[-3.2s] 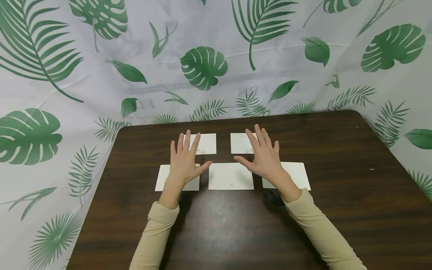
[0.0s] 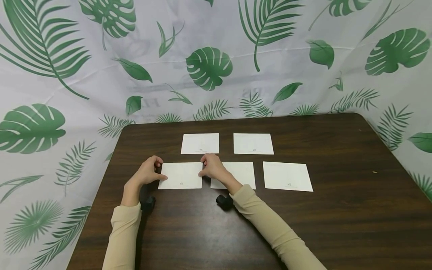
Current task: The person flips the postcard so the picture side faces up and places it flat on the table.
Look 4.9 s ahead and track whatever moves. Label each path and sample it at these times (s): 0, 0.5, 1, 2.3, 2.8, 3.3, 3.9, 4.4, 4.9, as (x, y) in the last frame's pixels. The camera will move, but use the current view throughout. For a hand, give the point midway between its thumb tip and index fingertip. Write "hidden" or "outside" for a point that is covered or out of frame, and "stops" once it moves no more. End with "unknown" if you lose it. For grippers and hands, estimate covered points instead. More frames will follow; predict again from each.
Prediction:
blue postcard with large white characters: (181, 175) (181, 176) (180, 175) (176, 167) (175, 172) (176, 175) stops
left hand: (167, 170) (167, 170) (167, 169) (159, 169) (159, 174) (158, 177) (159, 176) stops
right hand: (202, 169) (202, 170) (201, 170) (198, 163) (198, 171) (199, 177) (199, 179) stops

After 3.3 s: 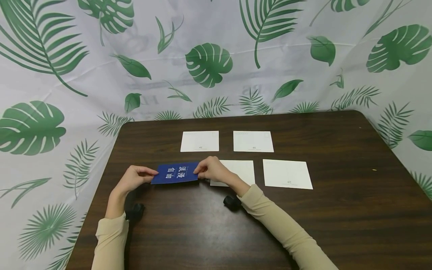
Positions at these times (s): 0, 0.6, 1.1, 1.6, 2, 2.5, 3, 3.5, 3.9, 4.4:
left hand: (157, 175) (159, 175) (161, 176) (161, 176) (162, 171) (178, 164) (197, 161) (214, 162) (217, 163) (216, 166)
right hand: (198, 176) (199, 178) (198, 178) (197, 179) (201, 170) (218, 163) (234, 162) (248, 163) (254, 164) (254, 166)

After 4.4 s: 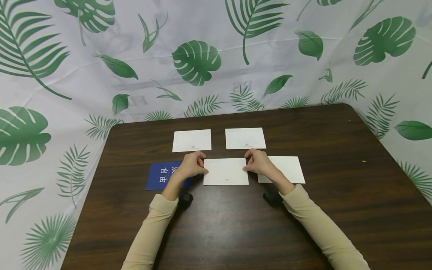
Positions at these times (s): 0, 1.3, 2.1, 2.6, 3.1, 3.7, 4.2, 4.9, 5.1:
blue postcard with small characters and stars: (225, 171) (225, 170) (223, 159) (224, 163) (224, 168) (223, 172) stops
left hand: (208, 165) (206, 166) (204, 162) (205, 166) (204, 170) (207, 173) (206, 169) (231, 164) (239, 164)
right hand: (246, 163) (247, 166) (246, 156) (247, 162) (248, 169) (245, 173) (245, 171) (256, 160) (261, 160)

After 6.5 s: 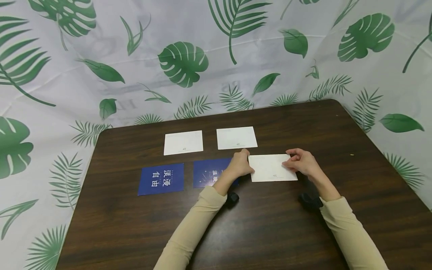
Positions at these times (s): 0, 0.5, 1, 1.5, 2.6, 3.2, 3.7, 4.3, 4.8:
left hand: (253, 163) (254, 164) (254, 164) (253, 161) (251, 164) (253, 166) (254, 165) (238, 160) (214, 156)
right hand: (287, 158) (291, 159) (291, 160) (293, 160) (295, 164) (293, 166) (289, 163) (267, 154) (244, 149)

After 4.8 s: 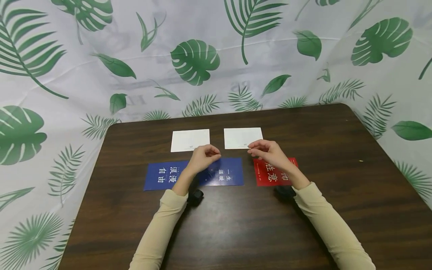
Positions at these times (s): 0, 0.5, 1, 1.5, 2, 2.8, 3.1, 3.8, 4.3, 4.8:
left hand: (222, 155) (199, 150) (178, 142) (173, 136) (174, 134) (175, 137) (175, 136) (175, 137) (172, 134) (170, 135)
right hand: (252, 149) (229, 143) (215, 136) (209, 132) (209, 132) (209, 135) (209, 134) (210, 139) (206, 129) (204, 132)

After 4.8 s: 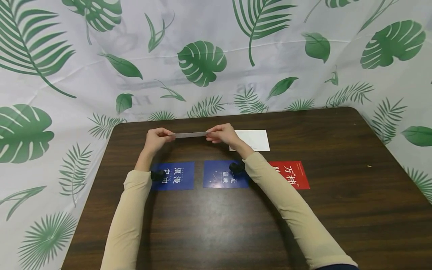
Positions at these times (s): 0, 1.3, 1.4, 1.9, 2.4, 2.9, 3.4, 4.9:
cream postcard with red characters: (190, 135) (193, 145) stops
left hand: (175, 136) (179, 144) (179, 144) (184, 141) (203, 136) (226, 134) (233, 135) (234, 136)
right hand: (209, 133) (211, 147) (211, 147) (212, 142) (228, 136) (244, 134) (259, 135) (265, 136)

